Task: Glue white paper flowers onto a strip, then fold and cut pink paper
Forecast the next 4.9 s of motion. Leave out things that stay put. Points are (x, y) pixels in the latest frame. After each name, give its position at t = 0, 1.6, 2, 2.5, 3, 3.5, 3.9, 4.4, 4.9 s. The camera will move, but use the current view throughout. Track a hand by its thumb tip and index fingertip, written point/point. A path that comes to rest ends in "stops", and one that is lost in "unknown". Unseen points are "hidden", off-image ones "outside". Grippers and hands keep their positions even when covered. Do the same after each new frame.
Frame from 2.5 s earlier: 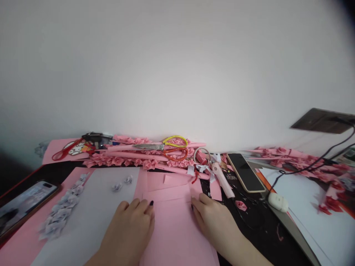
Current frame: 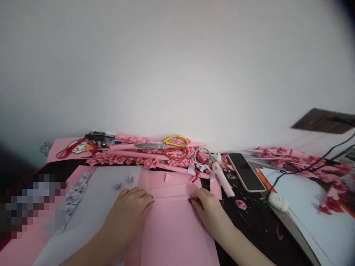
left hand: (150, 200)/(153, 209) (150, 198)/(154, 207) (151, 200)/(153, 208) (165, 212)/(173, 207) (151, 205)/(153, 216) (150, 198)/(153, 205) (154, 210)/(155, 218) (150, 202)/(150, 214) (150, 198)/(151, 206)
right hand: (196, 199)/(192, 202) (194, 197)/(191, 197) (196, 197)/(192, 203) (177, 217)/(172, 202) (193, 200)/(192, 202) (196, 199)/(193, 205) (189, 211)/(187, 206) (192, 205)/(188, 206) (196, 200)/(192, 204)

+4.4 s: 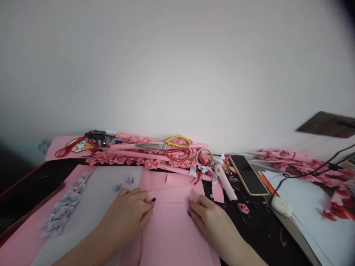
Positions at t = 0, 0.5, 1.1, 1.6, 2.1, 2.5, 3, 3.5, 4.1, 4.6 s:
left hand: (151, 204)/(150, 217) (151, 200)/(152, 208) (168, 211)/(171, 216) (151, 205)/(152, 217) (152, 201)/(152, 212) (167, 213)/(169, 217) (152, 204)/(149, 217) (154, 203)/(153, 214) (162, 215)/(164, 219) (151, 205)/(153, 213)
right hand: (194, 208)/(189, 209) (198, 203)/(194, 207) (181, 217)/(176, 213) (196, 206)/(191, 208) unknown

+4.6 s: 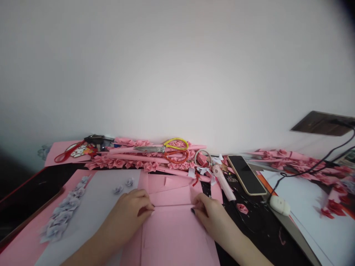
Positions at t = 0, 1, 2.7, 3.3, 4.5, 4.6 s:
folded pink paper strip: (172, 201) (174, 205) (173, 210) stops
left hand: (150, 208)/(152, 216) (158, 214)/(158, 226) unknown
right hand: (199, 208)/(195, 209) (195, 217)/(189, 217) (198, 215)/(193, 220) (199, 208)/(197, 216) (203, 211)/(198, 213) (204, 212)/(199, 217)

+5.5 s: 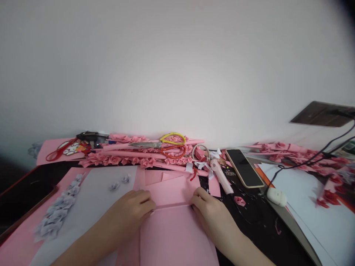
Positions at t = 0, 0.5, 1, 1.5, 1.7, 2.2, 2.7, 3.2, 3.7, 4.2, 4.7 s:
folded pink paper strip: (173, 206) (173, 202) (163, 195) (161, 194) (161, 193) (161, 194) (161, 198) stops
pink hot glue gun: (220, 174) (220, 174) (219, 172) (228, 168) (232, 164) (218, 186) (196, 199) (194, 198) (197, 193) (199, 189) (200, 190)
left hand: (152, 208)/(154, 215) (158, 213)/(176, 206) (156, 210)/(171, 192) (155, 209)/(169, 191) (156, 209)/(168, 191) (156, 209)/(168, 191) (157, 207)/(167, 197) (155, 209)/(166, 197) stops
right hand: (199, 204)/(192, 207) (192, 198)/(184, 197) (222, 180)/(221, 173) (225, 176)/(226, 180) (227, 174)/(228, 180) (210, 193)/(215, 198) (193, 207)/(201, 212) (192, 208)/(199, 214) (192, 202)/(197, 209) (194, 197)/(197, 205) (195, 197)/(198, 206)

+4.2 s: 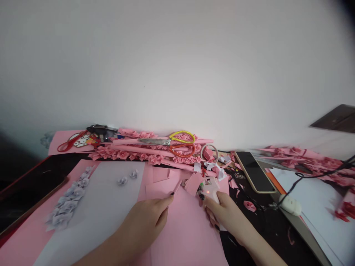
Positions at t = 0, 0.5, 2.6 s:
folded pink paper strip: (170, 197) (170, 198) (164, 206)
pink hot glue gun: (209, 191) (210, 192) (197, 217)
left hand: (165, 209)/(176, 196) (165, 209)/(176, 196) (163, 207)/(161, 228)
right hand: (203, 199)/(207, 207) (203, 199)/(207, 208) (197, 232)/(204, 242)

